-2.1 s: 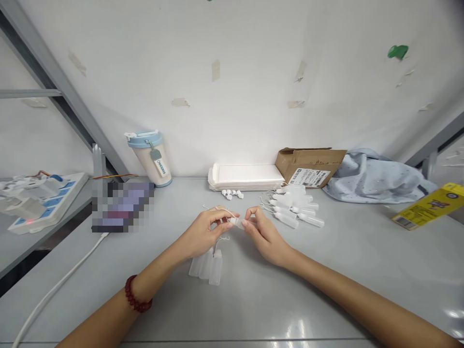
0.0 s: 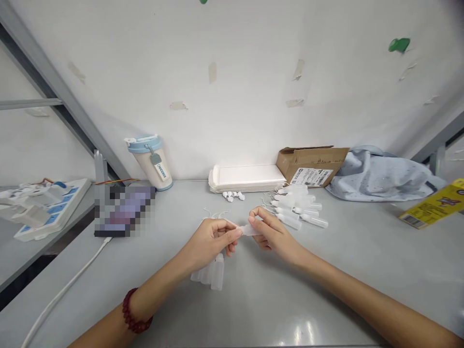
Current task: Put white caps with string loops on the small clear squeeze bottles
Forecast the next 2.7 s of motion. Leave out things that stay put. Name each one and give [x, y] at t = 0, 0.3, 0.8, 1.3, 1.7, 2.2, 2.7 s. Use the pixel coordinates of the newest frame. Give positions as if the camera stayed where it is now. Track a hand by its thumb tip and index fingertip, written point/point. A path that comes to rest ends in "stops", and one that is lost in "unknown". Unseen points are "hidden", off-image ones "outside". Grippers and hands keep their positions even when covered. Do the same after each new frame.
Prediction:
left hand: [244, 231]/[241, 242] [242, 225]/[243, 241] [243, 227]/[244, 238] [239, 220]/[238, 240] [239, 221]/[238, 242] [242, 233]/[243, 241] [240, 225]/[239, 243]
right hand: [250, 216]/[255, 226] [250, 215]/[256, 225] [250, 214]/[258, 226] [247, 223]/[247, 227] stops

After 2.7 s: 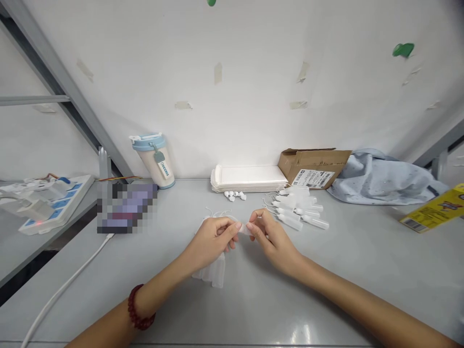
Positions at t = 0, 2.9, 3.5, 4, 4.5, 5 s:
small clear squeeze bottle: [246, 229] [272, 215] [256, 221] [259, 223] [261, 224] [291, 191]
small white cap: [239, 228] [259, 207] [248, 220] [249, 221] [250, 222] [282, 188]
left hand: [242, 224]/[241, 242] [249, 222]/[255, 231] [251, 217]/[251, 230] [251, 217]/[252, 228] [252, 220]/[253, 231] [223, 197]/[227, 196]
right hand: [249, 224]/[252, 226] [269, 202]/[272, 208] [258, 220]/[258, 216] [258, 226]/[256, 221] [258, 223]/[258, 224] [283, 194]/[283, 190]

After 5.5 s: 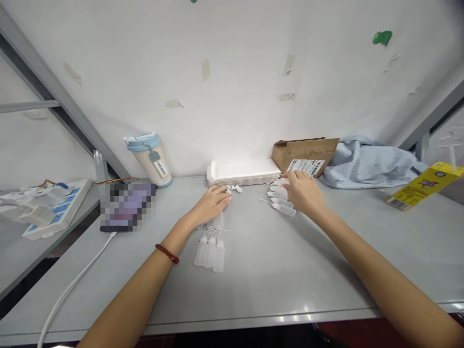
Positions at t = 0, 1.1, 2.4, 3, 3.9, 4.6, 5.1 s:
small clear squeeze bottle: [219, 257] [219, 257] [227, 250] [236, 240] [240, 217] [242, 211] [249, 206]
small white cap: hidden hidden [226, 192] [226, 200] [230, 207] [230, 207] [238, 205]
left hand: [231, 197]/[234, 201] [238, 200]/[240, 201] [231, 192]/[233, 190] [227, 198]/[229, 201] [235, 201]/[238, 210] [234, 200]/[238, 208] [239, 201]/[242, 201]
right hand: [288, 183]/[284, 178] [256, 209]/[252, 210] [226, 283]/[225, 267] [237, 253]/[239, 253] [247, 232]/[241, 230] [252, 224]/[248, 221] [255, 202]/[254, 208]

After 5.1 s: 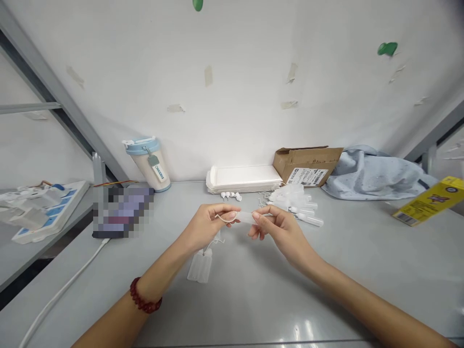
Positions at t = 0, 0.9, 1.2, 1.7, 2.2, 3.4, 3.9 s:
left hand: [238, 212]/[241, 211] [235, 210]/[230, 232] [238, 213]/[234, 231] [242, 220]/[245, 216] [242, 215]/[245, 223] [243, 214]/[247, 224] [245, 218]/[240, 238]
right hand: [254, 214]/[254, 220] [254, 214]/[251, 214] [256, 210]/[254, 221] [257, 206]/[259, 224] [252, 219]/[249, 212] stops

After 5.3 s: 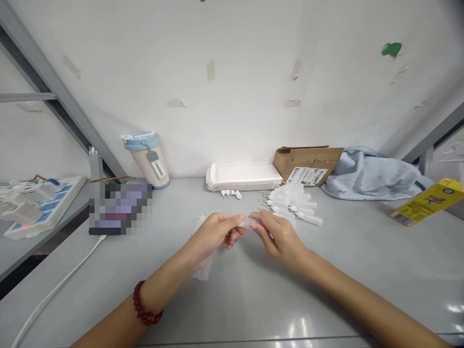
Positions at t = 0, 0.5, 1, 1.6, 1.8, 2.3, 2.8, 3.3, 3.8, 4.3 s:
small clear squeeze bottle: [249, 222] [252, 223] [254, 223] [289, 201] hidden hidden hidden hidden hidden hidden
small clear squeeze bottle: hidden hidden hidden [217, 228] [217, 228] [218, 226] [220, 226] [226, 227] [240, 222] [242, 215]
small white cap: hidden hidden hidden hidden hidden hidden hidden [203, 203] [222, 208] [231, 212]
left hand: [244, 214]/[241, 238] [249, 221]/[236, 242] [247, 219]/[238, 234] [221, 197]/[228, 192] [223, 197]/[230, 193] [220, 194]/[227, 197] [205, 199]/[214, 199] [203, 201]/[210, 200] [226, 209]/[225, 207] [239, 217]/[237, 210]
right hand: [254, 225]/[247, 223] [253, 215]/[259, 234] [253, 211]/[267, 229] [286, 200]/[283, 203] [282, 201]/[281, 203] [224, 246]/[217, 228] [222, 247]/[218, 231] [225, 243]/[221, 232] [240, 235]/[236, 231] [248, 230]/[242, 230]

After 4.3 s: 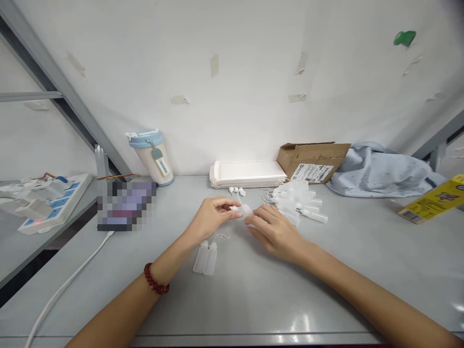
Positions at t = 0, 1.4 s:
small clear squeeze bottle: [246, 212] [252, 220]
small white cap: [236, 209] [242, 216]
left hand: [244, 213]/[242, 207] [247, 212]/[241, 225]
right hand: [252, 227]/[247, 227] [261, 220]/[262, 223]

